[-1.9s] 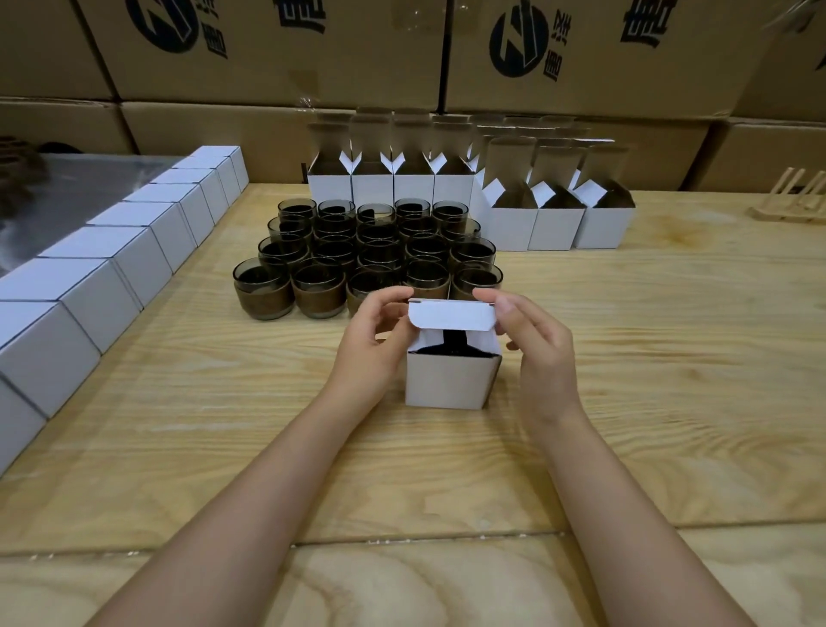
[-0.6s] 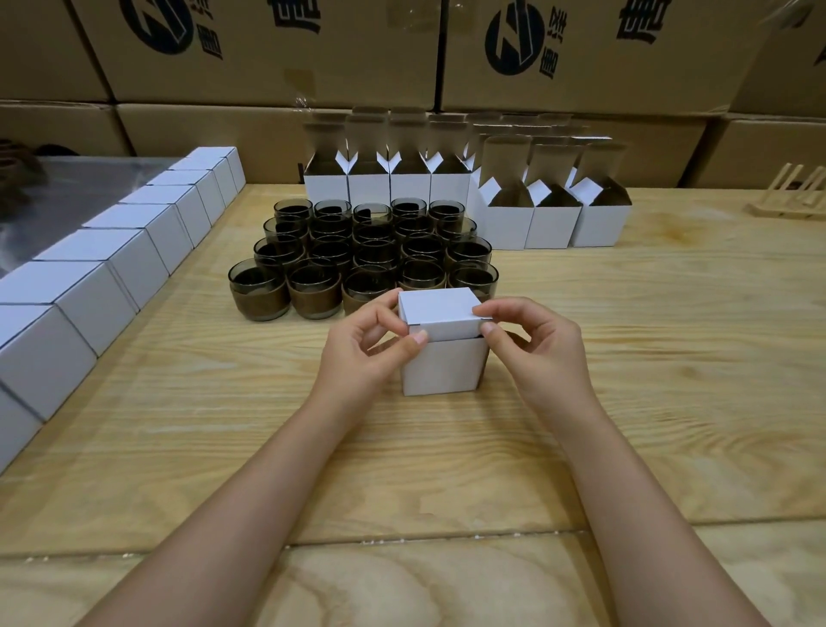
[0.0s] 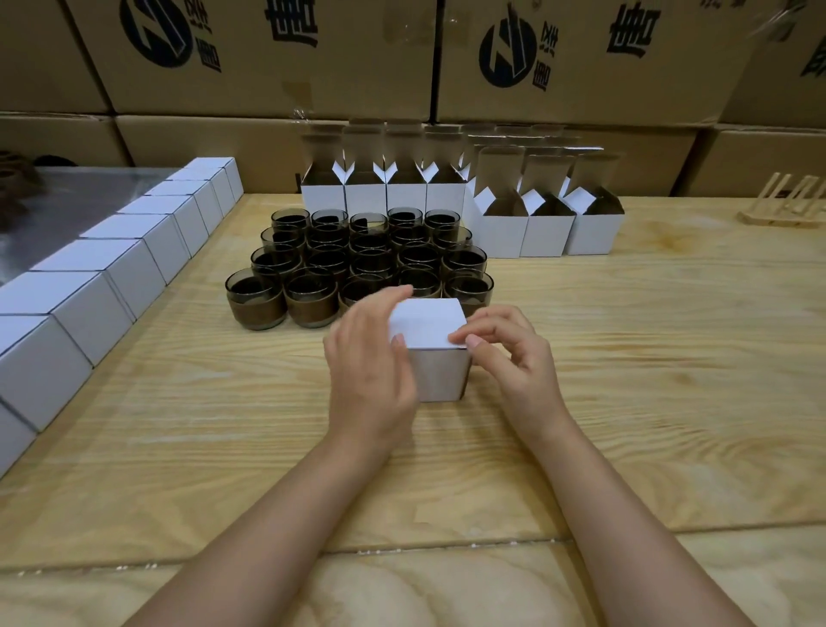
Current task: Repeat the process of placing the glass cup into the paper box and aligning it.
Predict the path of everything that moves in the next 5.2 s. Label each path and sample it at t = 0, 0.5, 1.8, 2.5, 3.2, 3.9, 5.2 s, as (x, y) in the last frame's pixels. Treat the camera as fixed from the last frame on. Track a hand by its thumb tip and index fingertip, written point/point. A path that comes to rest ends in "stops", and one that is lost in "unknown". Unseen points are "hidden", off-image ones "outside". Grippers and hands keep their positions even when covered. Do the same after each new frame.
white paper box: (432, 349) (252, 353) (235, 238) (222, 221) (208, 227) stops
white paper box: (498, 225) (498, 225) (498, 225) (498, 225) (498, 225) (505, 231) (433, 359)
left hand: (406, 336)/(416, 287) (249, 350)/(222, 362) (215, 258)/(228, 220) (212, 237)/(197, 182) (386, 336)/(391, 339) (389, 338)/(392, 340) (414, 326)/(398, 272)
right hand: (466, 339)/(452, 341) (436, 355)/(419, 358) (420, 358)/(411, 363) (424, 358)/(412, 359) (514, 251)/(503, 248) (518, 217)/(522, 227) (503, 324)/(491, 326)

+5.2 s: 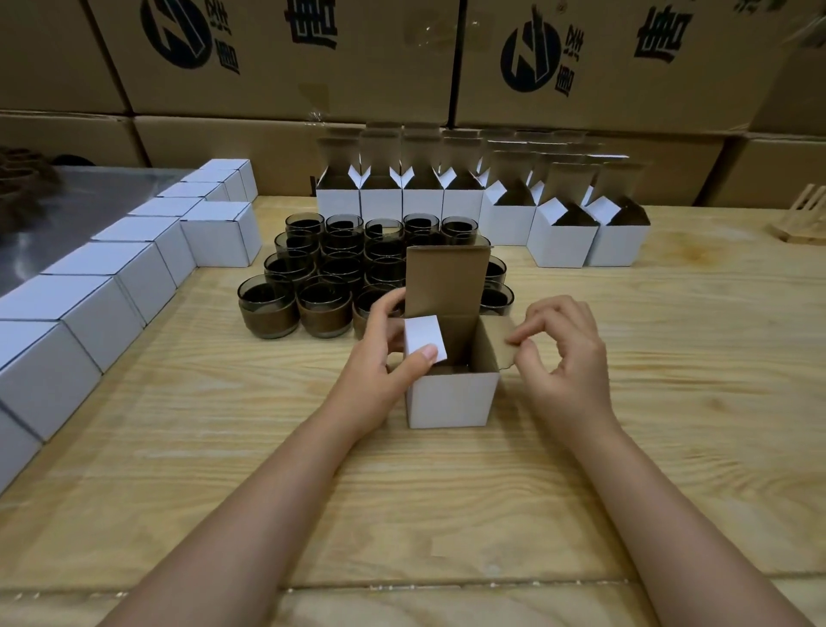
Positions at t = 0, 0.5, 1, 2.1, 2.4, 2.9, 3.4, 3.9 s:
white paper box: (452, 378) (458, 383) (471, 387) stops
glass cup with brown sleeve: (497, 300) (497, 300) (497, 300) (558, 288) (493, 289) (468, 349) (465, 360) (456, 357)
left hand: (433, 343)/(417, 286) (430, 345)/(465, 323) (440, 370)/(428, 322) (443, 363)/(434, 303) (444, 363)/(435, 302) (446, 364)/(436, 304) (445, 363)/(435, 302) (451, 360)/(409, 308)
right hand: (526, 342)/(513, 343) (514, 355)/(467, 297) (526, 349)/(484, 302) (561, 265)/(586, 235) (518, 274)/(500, 209) (471, 367)/(444, 326) (470, 319)/(450, 310) (478, 344)/(469, 303)

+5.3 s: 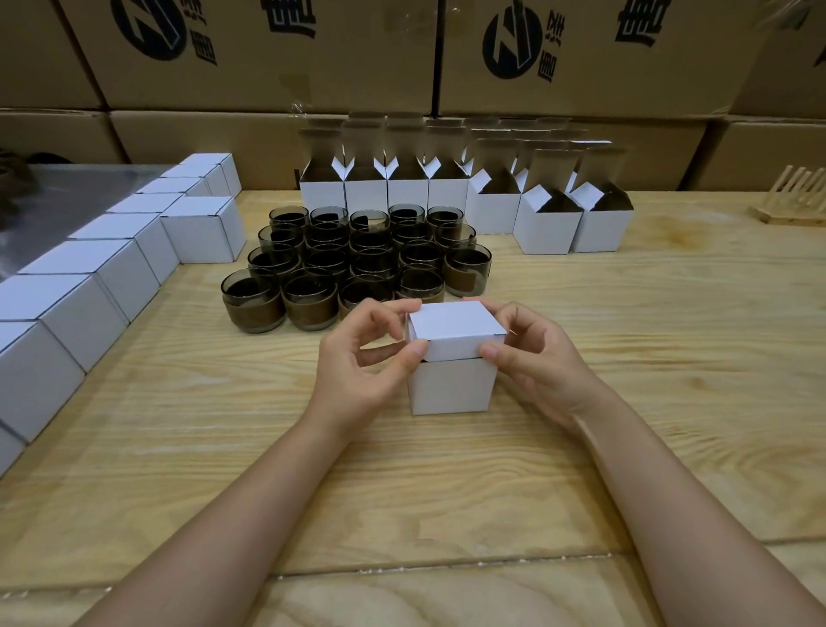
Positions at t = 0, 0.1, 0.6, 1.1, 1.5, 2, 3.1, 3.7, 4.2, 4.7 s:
white paper box: (453, 361) (453, 361) (453, 359) (458, 351) (290, 394) (181, 289) (190, 243) stops
white paper box: (547, 221) (547, 221) (547, 221) (547, 221) (547, 221) (547, 221) (547, 221) (547, 221) (540, 214) (456, 280)
left hand: (423, 340)/(404, 336) (425, 337)/(413, 314) (421, 346)/(427, 337) (471, 358)/(456, 338) (310, 391)/(265, 390) (168, 284)/(153, 291) (430, 341)/(439, 337) (421, 343)/(432, 346) (421, 342)/(430, 343) (442, 325)/(409, 256)
right hand: (481, 353)/(505, 343) (473, 353)/(503, 335) (477, 352)/(472, 336) (483, 339)/(467, 309) (497, 325)/(471, 313) (493, 333)/(472, 317) (485, 337)/(467, 324) (545, 240)/(542, 236) (557, 221)/(556, 225) (499, 300)/(493, 300)

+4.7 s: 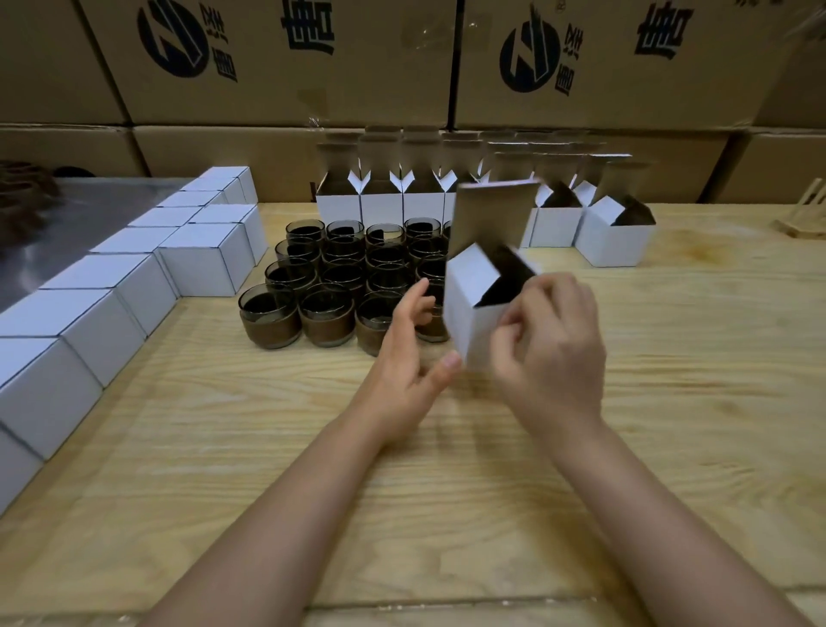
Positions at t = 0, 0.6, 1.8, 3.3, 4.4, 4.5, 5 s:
white paper box: (485, 306) (467, 377) (502, 381) (491, 386) (494, 386) (495, 386) (489, 379)
glass cup with brown sleeve: (377, 322) (377, 322) (377, 322) (496, 329) (499, 362) (496, 362) (493, 355)
left hand: (465, 348)/(430, 274) (462, 349)/(468, 301) (499, 403)/(476, 307) (494, 399)/(471, 312) (494, 403)/(471, 309) (495, 402)/(467, 303) (485, 380)/(480, 316)
right hand: (523, 322)/(516, 322) (492, 351)/(475, 349) (532, 320)/(503, 290) (488, 331)/(444, 292) (553, 315)/(559, 293) (517, 325)/(530, 302) (506, 331)/(501, 310)

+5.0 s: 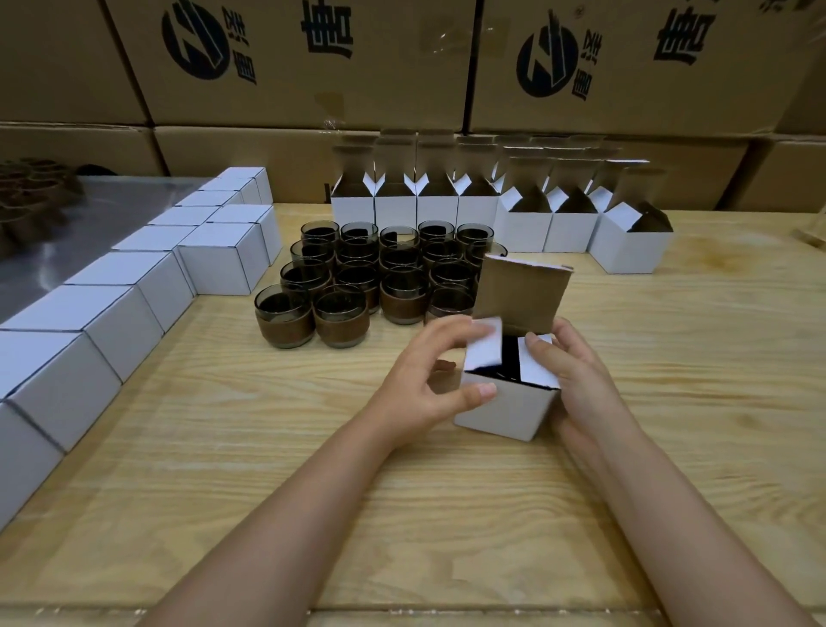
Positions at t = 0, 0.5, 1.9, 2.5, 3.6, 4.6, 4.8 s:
white paper box: (507, 385) (504, 379) (503, 367) (227, 371) (234, 254) (225, 255) (225, 255)
left hand: (499, 386)/(496, 321) (499, 391)/(491, 329) (508, 386)/(512, 356) (216, 366)/(198, 378) (216, 282)/(227, 227) (416, 356)/(425, 352) (416, 358)/(424, 355)
right hand: (521, 337)/(516, 315) (517, 355)/(520, 344) (521, 365)/(504, 315) (526, 356)/(493, 333) (517, 353)/(489, 337) (619, 251)/(605, 248) (634, 241)/(628, 244)

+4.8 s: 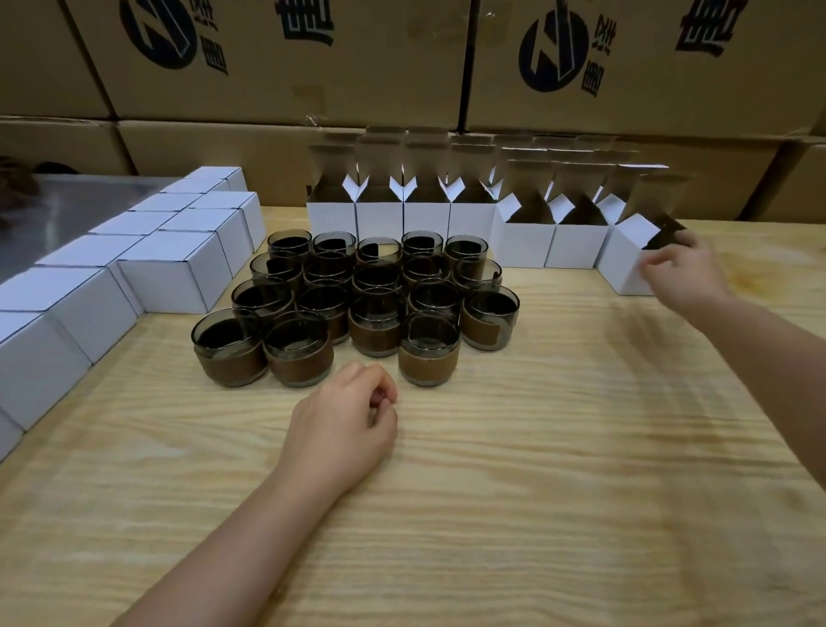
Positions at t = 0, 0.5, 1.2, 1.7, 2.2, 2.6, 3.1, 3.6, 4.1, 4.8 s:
white paper box: (638, 255) (631, 263) (421, 442) (428, 469) (433, 470) (451, 477) (430, 502) (434, 440) (432, 495) (445, 500)
glass cup with brown sleeve: (298, 350) (298, 350) (298, 350) (298, 350) (298, 350) (298, 350) (298, 350) (289, 377) (368, 295) (453, 404)
left hand: (386, 402)/(396, 399) (387, 398)/(395, 398) (421, 405)/(410, 327) (419, 410)/(408, 330) (409, 406)/(438, 345) (413, 424)/(407, 364) (411, 428)/(421, 376) (404, 426)/(409, 380) (413, 425)/(418, 357) (413, 420)/(421, 352)
right hand: (649, 259)/(642, 262) (677, 252)/(660, 256) (450, 435)/(438, 442) (483, 389)/(472, 384) (509, 381)/(485, 332) (524, 388)/(480, 346) (339, 327)/(325, 296) (255, 368)/(301, 365) (335, 283)/(345, 232) (431, 436)/(416, 383)

